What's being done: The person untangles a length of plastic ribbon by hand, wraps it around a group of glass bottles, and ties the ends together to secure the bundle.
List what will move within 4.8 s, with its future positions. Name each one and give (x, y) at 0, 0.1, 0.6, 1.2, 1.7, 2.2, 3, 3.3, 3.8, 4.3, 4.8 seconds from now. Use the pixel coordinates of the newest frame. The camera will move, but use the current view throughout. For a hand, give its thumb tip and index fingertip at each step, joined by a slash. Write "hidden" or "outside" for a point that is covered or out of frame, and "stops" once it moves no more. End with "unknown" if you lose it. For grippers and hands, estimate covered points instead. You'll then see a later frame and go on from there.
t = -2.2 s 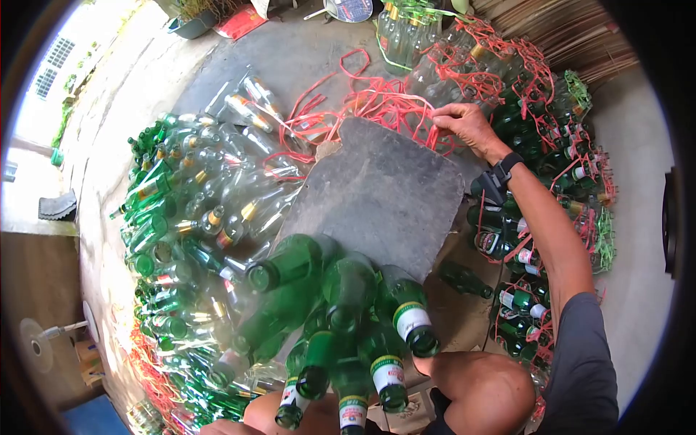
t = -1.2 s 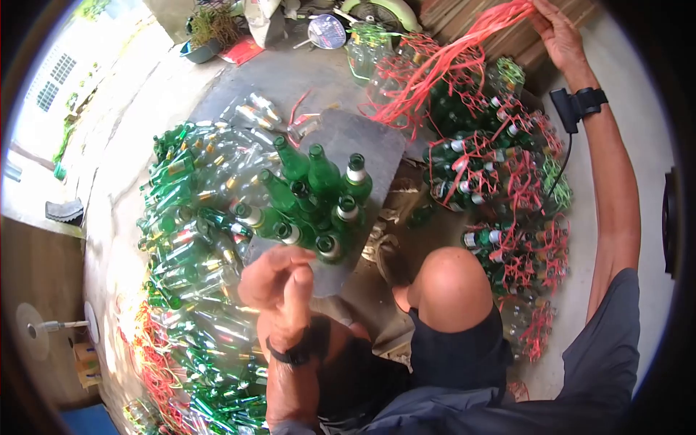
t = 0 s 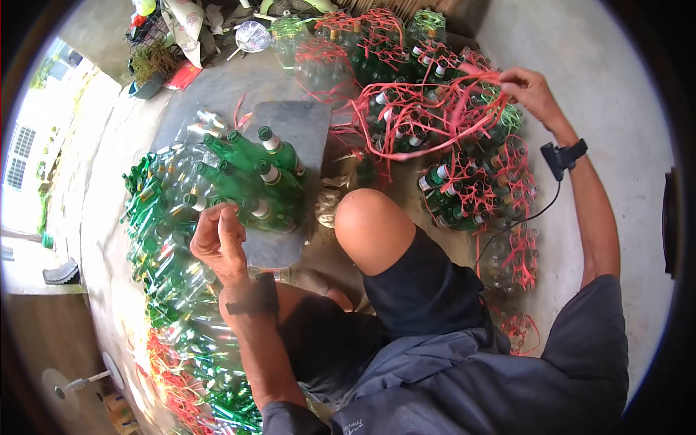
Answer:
tangled bunch of red plastic ribbon: (435, 112) (434, 121) (446, 134) (457, 140) (442, 139) (446, 137) (460, 143) stops
length of red plastic ribbon: hidden hidden hidden hidden hidden hidden (537, 123) (484, 216) (409, 303) (399, 304) (425, 267)
left hand: (225, 210)/(234, 208) (233, 210)/(242, 209) (282, 253)/(289, 256) (395, 302)/(374, 289) (381, 347)/(361, 333) (424, 316)/(407, 311) (458, 284)/(452, 269) (482, 251)/(474, 223) (362, 270)/(378, 291) (295, 297)/(316, 285) (439, 306)/(440, 282)
right hand: (503, 84)/(499, 80) (498, 101)/(494, 97) (509, 135)/(505, 129) (514, 165)/(511, 162) (500, 182)/(501, 182) (511, 166)/(507, 165) (570, 155)/(562, 154) (512, 250)/(510, 245) (475, 247)/(476, 245) (510, 214)/(506, 215) (459, 298)/(456, 293)

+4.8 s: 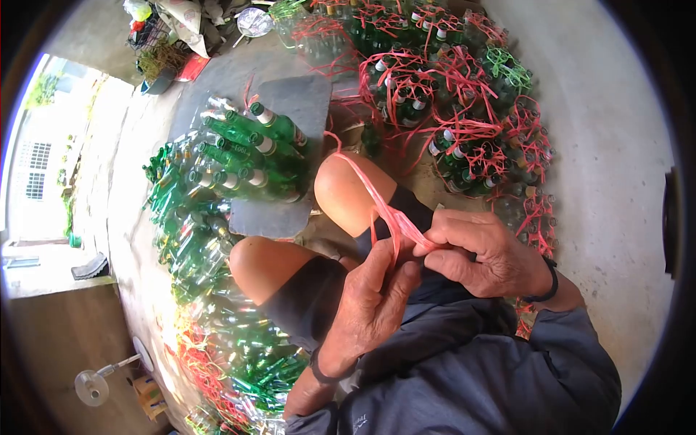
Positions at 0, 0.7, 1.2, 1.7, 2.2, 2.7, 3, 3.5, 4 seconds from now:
length of red plastic ribbon: (394, 220) (389, 254) (358, 300) (313, 268) (333, 254) (339, 267) (371, 253) (318, 270) (304, 272)
left hand: (413, 264)/(417, 239) (390, 284)/(395, 278) (341, 362)/(334, 355) (213, 350)/(228, 360) (183, 352)/(194, 357) (326, 272)/(343, 272) (375, 258)/(391, 259) (250, 313)/(267, 331) (236, 319)/(251, 326)
right hand: (431, 255)/(428, 249) (405, 286)/(408, 285) (393, 209)/(387, 203) (428, 154)/(432, 151) (502, 135)/(512, 138) (424, 264)/(426, 238) (401, 247)/(405, 222) (426, 148)/(426, 145) (449, 145)/(451, 143)

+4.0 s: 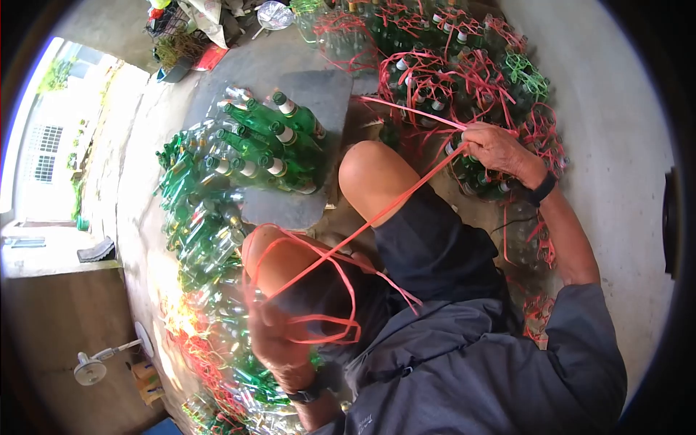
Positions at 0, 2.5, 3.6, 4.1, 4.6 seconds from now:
length of red plastic ribbon: (321, 263) (299, 260) (301, 245) (371, 185) (447, 139)
left hand: (247, 307)/(262, 315) (209, 315)/(219, 316) (188, 279)/(198, 278) (226, 220)/(291, 256) (450, 173)/(438, 183)
right hand: (469, 146)/(470, 144) (532, 116)/(532, 122) (566, 104)/(548, 111) (643, 128)/(623, 118) (640, 136)/(622, 135)

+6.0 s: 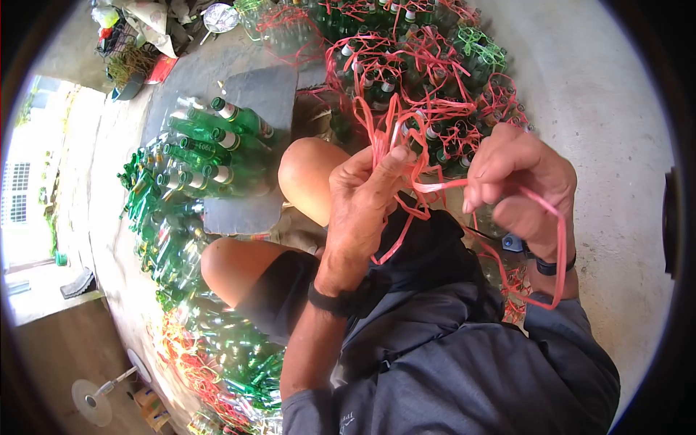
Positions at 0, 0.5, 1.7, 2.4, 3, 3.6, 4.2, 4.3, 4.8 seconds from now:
length of red plastic ribbon: (391, 141) (384, 154) (349, 205) (318, 197) (313, 209) (316, 199) (328, 192) (328, 189) (365, 133)
left hand: (400, 148)/(413, 157) (385, 166)/(401, 176) (310, 192)/(318, 210) (232, 204)/(241, 226) (223, 204)/(241, 223) (234, 201)/(252, 216) (262, 191)/(269, 210) (261, 193)/(273, 206) (379, 160)/(396, 161)
right hand: (500, 207)/(486, 168) (426, 153)/(422, 143) (509, 100)/(502, 103) (508, 124)/(508, 128) (457, 181)/(453, 161) (433, 178)/(432, 177) (545, 81)/(530, 69) (556, 75)/(543, 64) (581, 90)/(572, 81)

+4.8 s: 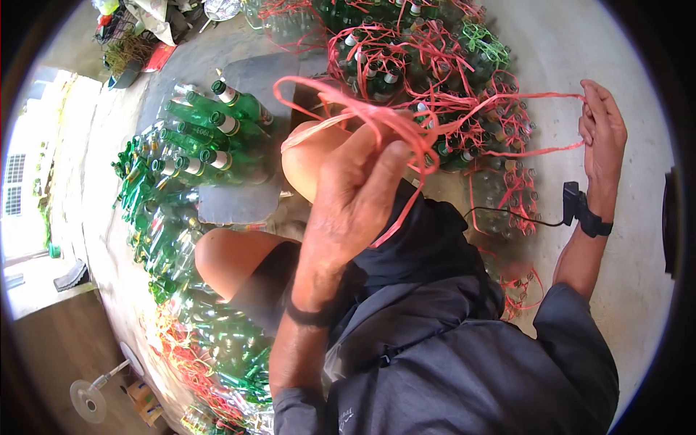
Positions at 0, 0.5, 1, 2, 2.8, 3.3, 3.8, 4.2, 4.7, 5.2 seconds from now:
length of red plastic ribbon: (375, 117) (425, 97) (453, 90) (481, 106) (458, 80) (443, 116) (324, 154) (352, 184) (278, 177) (187, 143)
left hand: (394, 142)/(410, 145) (417, 90)/(429, 103) (412, 52)/(434, 62) (440, 58)/(464, 71) (428, 138)/(428, 103) (367, 152)/(365, 141) (287, 205)/(282, 197) (319, 217)/(312, 207) (228, 228)/(237, 231) (149, 211)/(160, 210)
right hand: (588, 90)/(579, 80) (560, 117)/(556, 115) (505, 139)/(504, 131) (381, 132)/(369, 113) (454, 68)/(424, 78) (463, 132)/(441, 139) (488, 161)/(481, 149) (397, 177)/(400, 170) (374, 105)/(387, 111) (272, 48)/(291, 55)

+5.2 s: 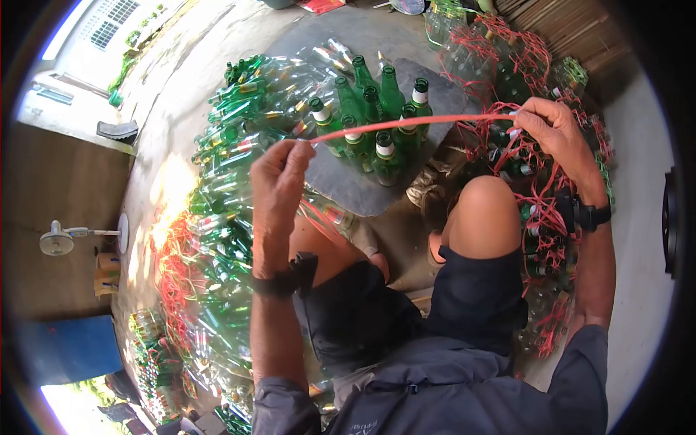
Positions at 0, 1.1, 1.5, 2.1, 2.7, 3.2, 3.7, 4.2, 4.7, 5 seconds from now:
length of red plastic ribbon: (402, 122) (332, 192) (338, 199) (334, 161) (341, 170) (351, 177) (362, 177) (375, 179) (380, 181) (383, 182)
left hand: (306, 145)/(313, 152) (325, 142)/(327, 155) (327, 151)/(332, 159) (338, 169)/(345, 173) (352, 185)/(359, 184) (365, 189)/(370, 188) (380, 189)/(385, 190) (389, 185)/(398, 187) (396, 188)/(400, 189) (397, 188)/(402, 189)
right hand: (519, 116)/(521, 129) (409, 96)/(415, 102) (419, 112)/(419, 117) (445, 146)/(445, 148) (438, 166)/(438, 165) (422, 171)/(423, 171) (419, 191)/(425, 192) (403, 215)/(408, 217) (403, 216)/(406, 226) (409, 187)/(407, 188)

